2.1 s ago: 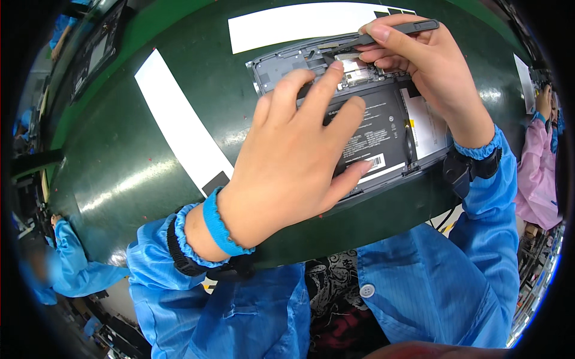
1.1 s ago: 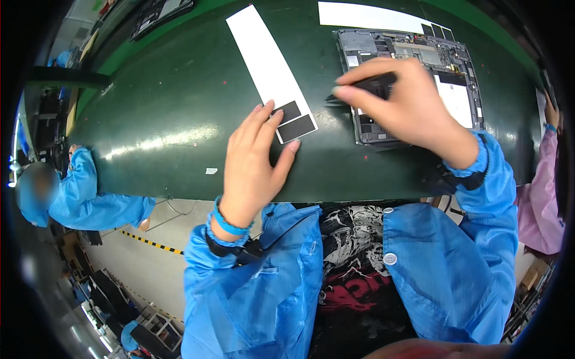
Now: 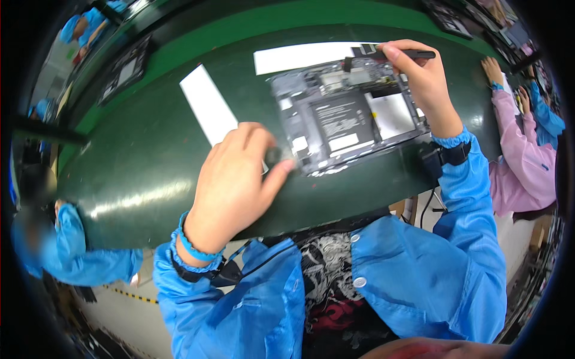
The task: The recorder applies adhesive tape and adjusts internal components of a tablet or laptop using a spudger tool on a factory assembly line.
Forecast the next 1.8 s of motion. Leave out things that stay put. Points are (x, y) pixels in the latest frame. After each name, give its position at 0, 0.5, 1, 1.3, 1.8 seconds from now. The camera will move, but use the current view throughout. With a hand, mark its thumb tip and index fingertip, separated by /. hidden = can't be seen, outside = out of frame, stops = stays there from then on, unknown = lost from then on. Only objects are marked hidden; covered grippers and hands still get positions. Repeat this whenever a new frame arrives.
small black tape piece: (348, 65) (379, 69) (379, 75) (378, 74) hidden
left hand: (286, 165)/(272, 144) (388, 132)/(393, 103) (385, 135)/(390, 111) (385, 134)/(390, 108) (383, 125)/(395, 92)
right hand: (387, 52)/(378, 48) (407, 56)/(397, 57) (402, 56)/(397, 57) (401, 55)/(396, 56) (399, 53)/(393, 54)

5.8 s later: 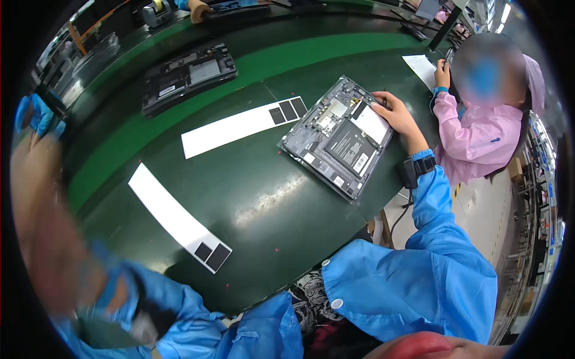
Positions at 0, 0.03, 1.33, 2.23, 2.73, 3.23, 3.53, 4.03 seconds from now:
black tweezers: hidden hidden (298, 83) (297, 87) (308, 78) (313, 116) stops
open tablet with exposed batteries: (340, 136) (337, 137) (301, 184) stops
small black tape piece: (275, 111) (275, 111) (275, 111) (275, 111) (294, 96) (288, 134) (287, 139) (284, 138)
left hand: (58, 162)/(79, 118) (55, 157)/(77, 111) (283, 129)/(269, 113) (283, 129)/(272, 112) (283, 128)/(272, 113) (282, 138)/(266, 146) (280, 145)/(266, 153) (279, 144)/(264, 152)
right hand: (374, 104)/(375, 93) (370, 106)/(370, 96) (287, 84)/(288, 90) (287, 88)/(287, 91) (302, 74)/(299, 78) (310, 113)/(304, 116) (310, 118)/(305, 120) (303, 117)/(303, 121)

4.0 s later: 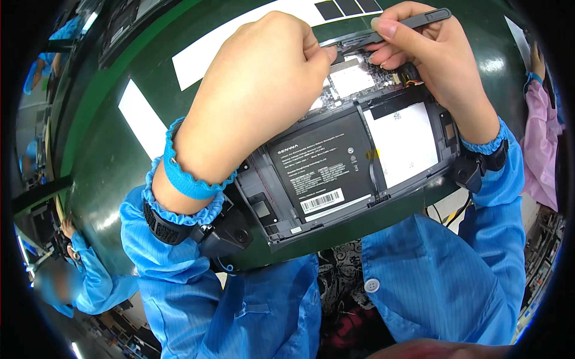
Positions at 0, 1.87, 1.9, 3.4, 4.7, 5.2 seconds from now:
black tweezers: (394, 30) (204, 155) (204, 152) (334, 48) (329, 45) (322, 42)
small black tape piece: (183, 229) (183, 229) (183, 229) (248, 116) (257, 107) hidden
left hand: (328, 55)/(300, 64) (186, 217)/(187, 227) (191, 215)/(192, 228) (256, 279)/(258, 271) (246, 305)/(230, 305) (271, 178)/(262, 119)
right hand: (379, 22)/(378, 29) (193, 179)/(201, 151) (190, 178)/(197, 149) (321, 40)/(309, 38) (310, 46)/(304, 43) (300, 47)/(296, 47)

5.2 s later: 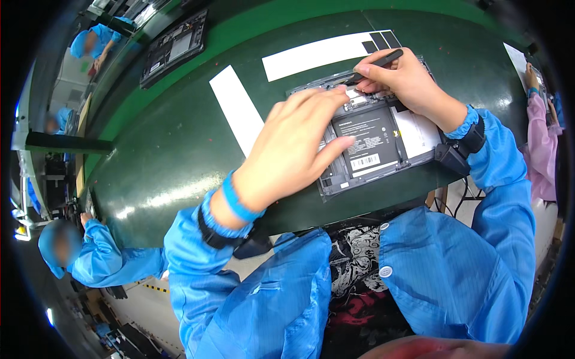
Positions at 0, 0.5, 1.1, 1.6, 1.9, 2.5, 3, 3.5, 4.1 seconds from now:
black tweezers: (374, 67) (373, 67) (292, 131) (290, 133) (289, 134) (289, 135) (292, 133) (288, 132) (287, 131)
left hand: (342, 140)/(344, 99) (342, 135)/(348, 100) (262, 174)/(250, 148) (279, 169)/(255, 146) (265, 164)/(249, 144) (265, 159)/(254, 145) unknown
right hand: (362, 68)/(357, 69) (365, 66)/(359, 67) (278, 139)/(284, 134) (278, 142)/(281, 137) (279, 140)/(279, 138) (275, 140)/(279, 132) (278, 135)/(282, 127) (275, 140)/(281, 132) (277, 139)/(274, 132)

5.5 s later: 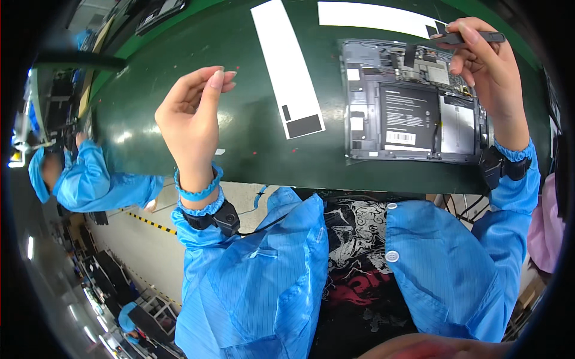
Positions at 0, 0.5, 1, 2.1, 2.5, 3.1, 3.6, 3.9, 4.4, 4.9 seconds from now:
black tweezers: (465, 38) (497, 66) (483, 77) (479, 70) (478, 71) (478, 74) (473, 69) (476, 62) (502, 73) hidden
small black tape piece: (410, 57) (468, 61) (451, 88) (450, 84) (449, 83) (446, 82) (445, 80) (444, 79) (442, 78) hidden
left hand: (220, 71)/(223, 67) (235, 7)/(232, 1) (238, 28)/(236, 33) (243, 38)/(237, 41) (242, 38)/(232, 54) (329, 69)/(314, 73) (433, 116)/(450, 93) (430, 114)/(450, 92) (337, 20)/(329, 29) (347, 85)/(333, 88)
right hand: (469, 30)/(450, 26) (505, 62)/(492, 55) (485, 69)/(478, 62) (479, 63)/(474, 60) (479, 65)/(474, 65) (479, 68)/(475, 70) (472, 62)/(469, 66) (476, 58)/(469, 57) (496, 59)/(483, 54) (481, 122)/(493, 98)

